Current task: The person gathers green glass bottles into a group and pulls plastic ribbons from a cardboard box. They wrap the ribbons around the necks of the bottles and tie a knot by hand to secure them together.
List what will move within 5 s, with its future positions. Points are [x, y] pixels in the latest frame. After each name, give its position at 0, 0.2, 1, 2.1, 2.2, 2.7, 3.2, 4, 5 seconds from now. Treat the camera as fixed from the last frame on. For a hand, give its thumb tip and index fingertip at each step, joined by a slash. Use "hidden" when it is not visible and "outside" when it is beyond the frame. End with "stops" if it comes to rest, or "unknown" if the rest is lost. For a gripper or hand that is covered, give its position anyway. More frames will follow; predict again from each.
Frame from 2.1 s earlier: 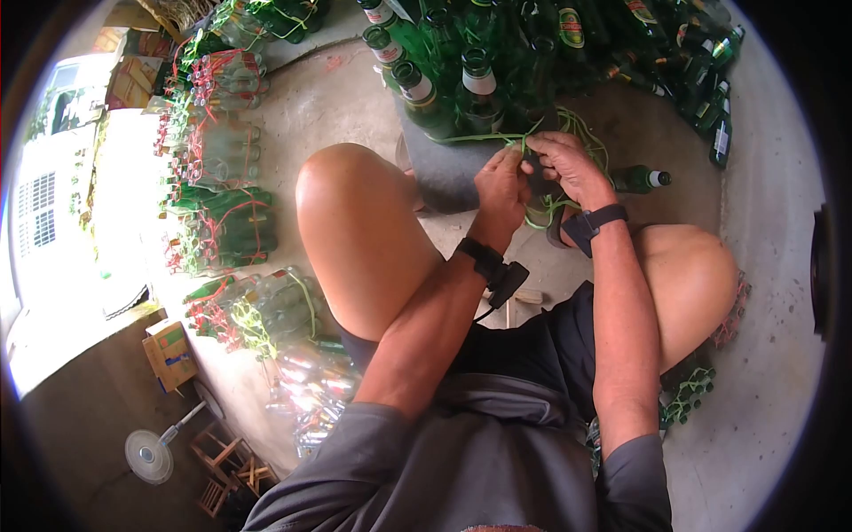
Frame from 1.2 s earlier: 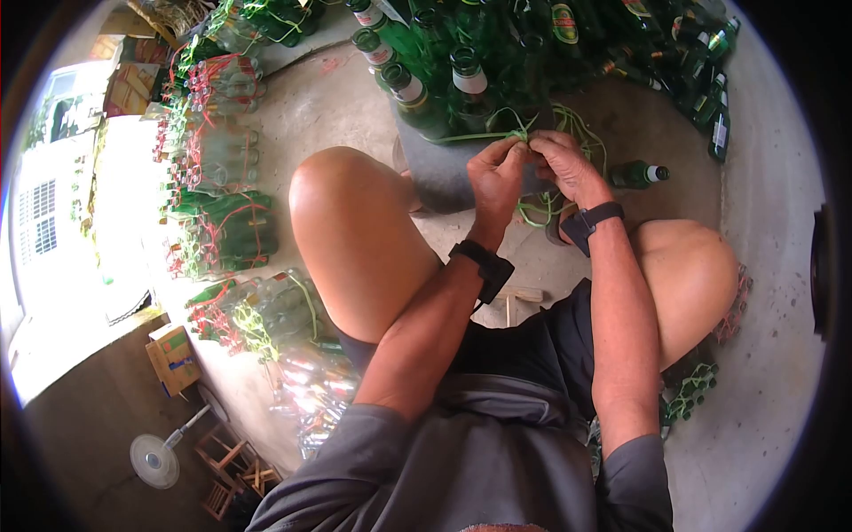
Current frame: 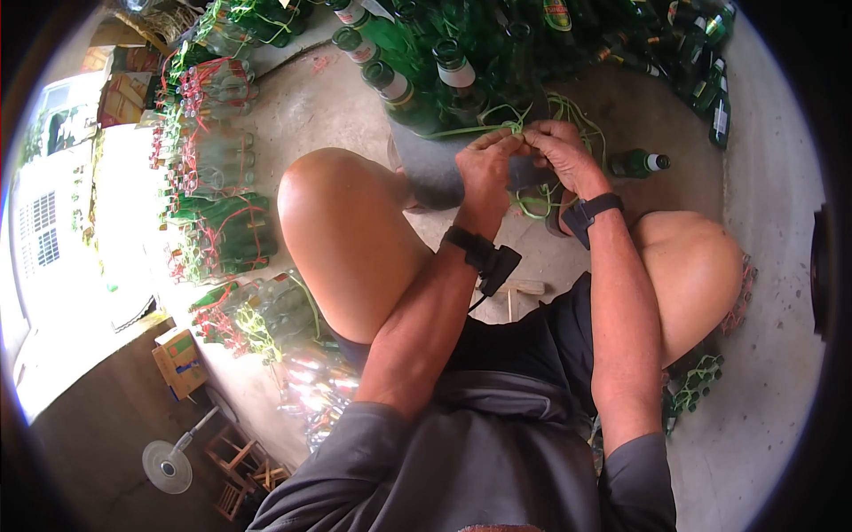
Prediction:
left hand: [516, 137]/[515, 132] [514, 138]/[518, 137] [512, 138]/[516, 140] [513, 134]/[515, 133] [514, 134]/[515, 133] [512, 136]/[516, 135] [514, 135]/[515, 134] [510, 133]/[515, 138] [506, 141]/[509, 152]

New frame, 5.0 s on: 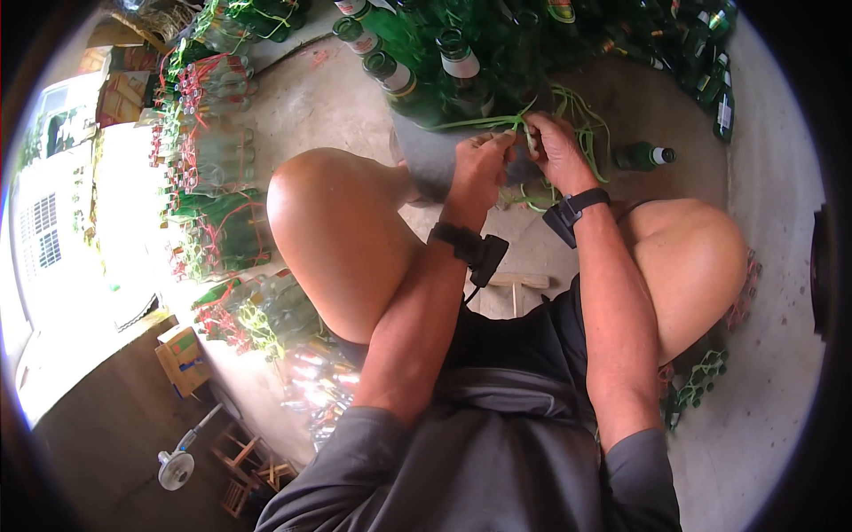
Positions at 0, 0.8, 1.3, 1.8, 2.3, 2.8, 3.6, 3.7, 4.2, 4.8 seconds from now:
green plastic ribbon: [518, 122] [515, 121] [504, 124] [509, 125] [529, 148] [526, 164] [555, 218] [565, 232] [598, 234] [638, 110]
left hand: [511, 133]/[515, 144] [515, 136]/[517, 138] [519, 160]/[518, 156] [531, 154]/[527, 158] [549, 163]/[546, 164] [562, 185]/[558, 186] [579, 242]/[577, 205] [590, 262]/[593, 219] [579, 260]/[590, 215] [311, 50]/[330, 22]
right hand: [526, 115]/[533, 123] [536, 116]/[528, 127] [558, 111]/[550, 110] [651, 42]/[638, 32] [718, 38]/[715, 43] [713, 135]/[720, 145] [617, 286]/[616, 256] [597, 297]/[602, 248] [629, 276]/[622, 241] [719, 138]/[699, 114]

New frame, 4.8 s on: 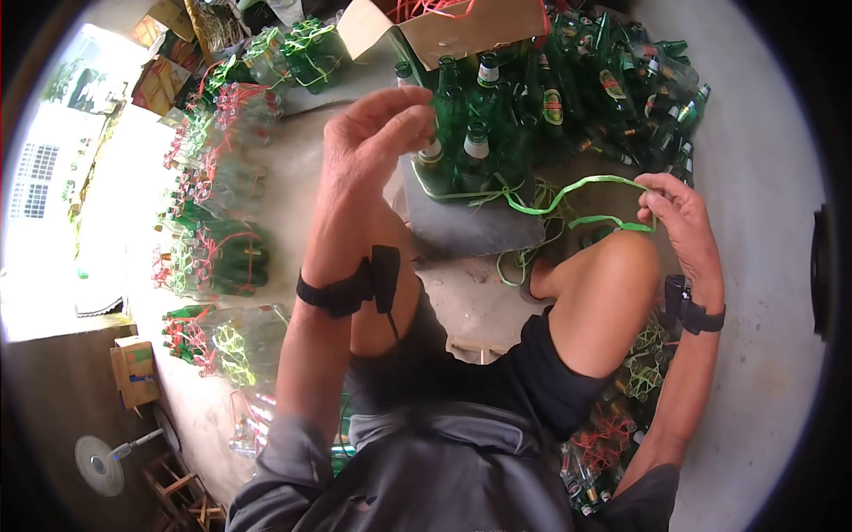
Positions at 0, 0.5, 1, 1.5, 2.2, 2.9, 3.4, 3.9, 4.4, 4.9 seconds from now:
green plastic ribbon: [592, 181] [581, 205] [515, 204] [518, 214] stops
left hand: [418, 109]/[425, 95] [456, 97]/[450, 81] [473, 125]/[479, 102] [481, 144]/[477, 119] [477, 146]/[470, 123] [471, 146]/[464, 131] [482, 147]/[473, 124] [475, 145]/[467, 131] [481, 151]/[469, 135] [482, 151]/[471, 139]
right hand: [651, 195]/[638, 182] [619, 232]/[614, 228] [578, 266]/[572, 258] [614, 231]/[612, 218] [664, 256]/[657, 237] [595, 485]/[609, 470] [681, 511]/[696, 501] [598, 77]/[610, 84] [455, 63]/[447, 43] [449, 74]/[443, 57]

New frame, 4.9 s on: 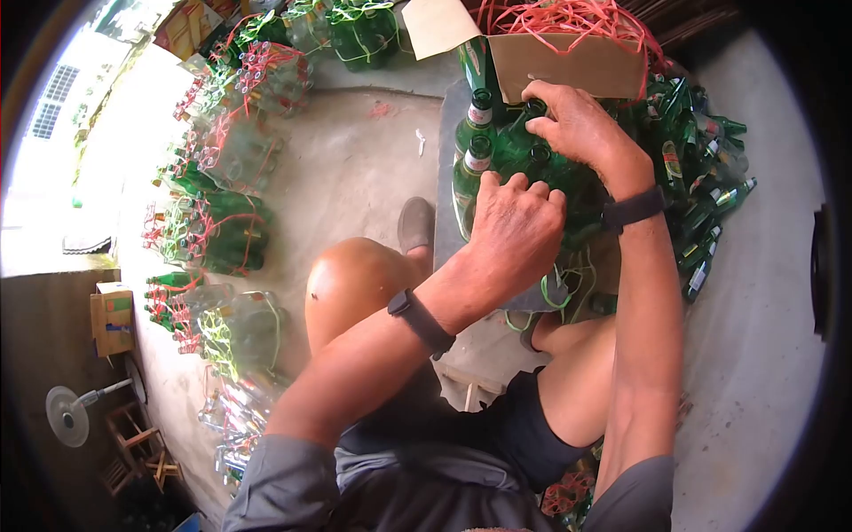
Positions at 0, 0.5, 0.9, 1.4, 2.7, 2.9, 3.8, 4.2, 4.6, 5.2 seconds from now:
left hand: [548, 233]/[541, 216] [550, 235]/[539, 218] [544, 241]/[537, 224] [537, 251]/[532, 233] [539, 250]/[532, 238] [535, 251]/[531, 239] [534, 255]/[536, 240] [536, 252]/[537, 241] [542, 251]/[536, 235] [558, 246]/[559, 215]
right hand: [534, 122]/[531, 97] [526, 118]/[530, 97] [529, 114]/[537, 96] [530, 107]/[535, 90] [534, 156]/[540, 138] [535, 153]/[538, 130] [535, 146]/[536, 131] [547, 161]/[547, 152] [548, 184]/[553, 176] [552, 165]/[564, 165]

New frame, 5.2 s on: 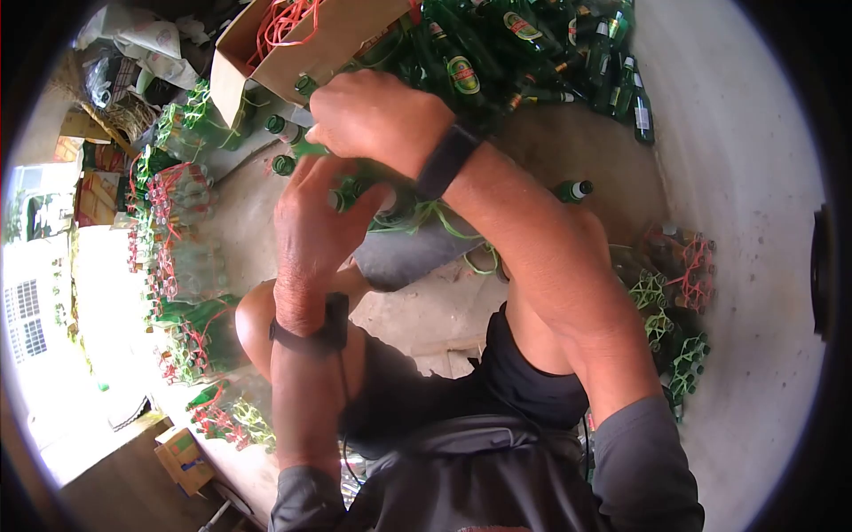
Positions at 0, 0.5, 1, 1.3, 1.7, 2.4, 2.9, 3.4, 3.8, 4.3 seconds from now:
green glass bottle with white neck label: [570, 193] [570, 193] [566, 195] [563, 194] [586, 106] [199, 137] [268, 127] [303, 136] [315, 140] [322, 145]
left hand: [379, 194]/[358, 170] [382, 198]/[351, 140] [385, 195]/[359, 149] [382, 197]/[356, 154] [379, 196]/[351, 162] [384, 200]/[354, 177] [388, 200]/[357, 182] [394, 204]/[367, 182] [393, 206]/[370, 180] [387, 202]/[365, 180]
right hand: [323, 137]/[343, 125] [521, 64]/[545, 76] [574, 192]/[585, 187] [576, 185]/[585, 186] [641, 89]/[652, 93] [266, 23]/[305, 23] [283, 60]/[311, 48] [298, 97]/[321, 78] [308, 108]/[324, 88] [313, 132]/[334, 105]

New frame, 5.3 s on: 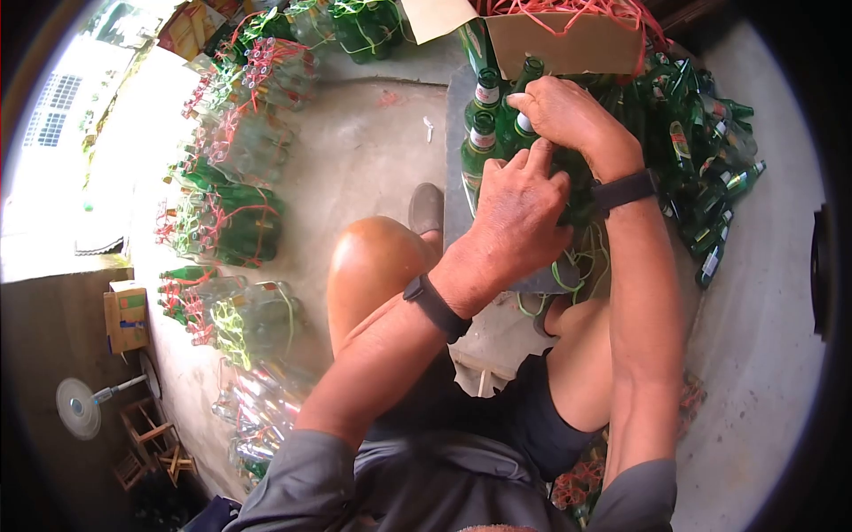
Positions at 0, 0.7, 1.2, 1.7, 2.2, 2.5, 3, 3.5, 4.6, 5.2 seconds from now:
green plastic ribbon: [568, 271] [568, 271] [568, 271] [564, 253] [573, 246] [572, 240] [595, 248] [612, 229] [608, 203] [606, 230]
left hand: [560, 229]/[557, 194] [558, 226]/[557, 190] [554, 227]/[555, 193] [552, 226]/[556, 190] [551, 223]/[553, 194] [549, 223]/[551, 197] [552, 231]/[560, 194] [592, 228]/[592, 193] [603, 207]/[593, 178] [597, 206]/[587, 176]
right hand: [516, 97]/[538, 110] [587, 116]/[612, 134] [561, 292]/[573, 277] [563, 260]/[564, 262] [585, 255]/[583, 252] [584, 244]/[585, 241] [612, 240]/[622, 242] [622, 213]/[630, 210] [619, 175]/[629, 187] [620, 213]/[622, 217]

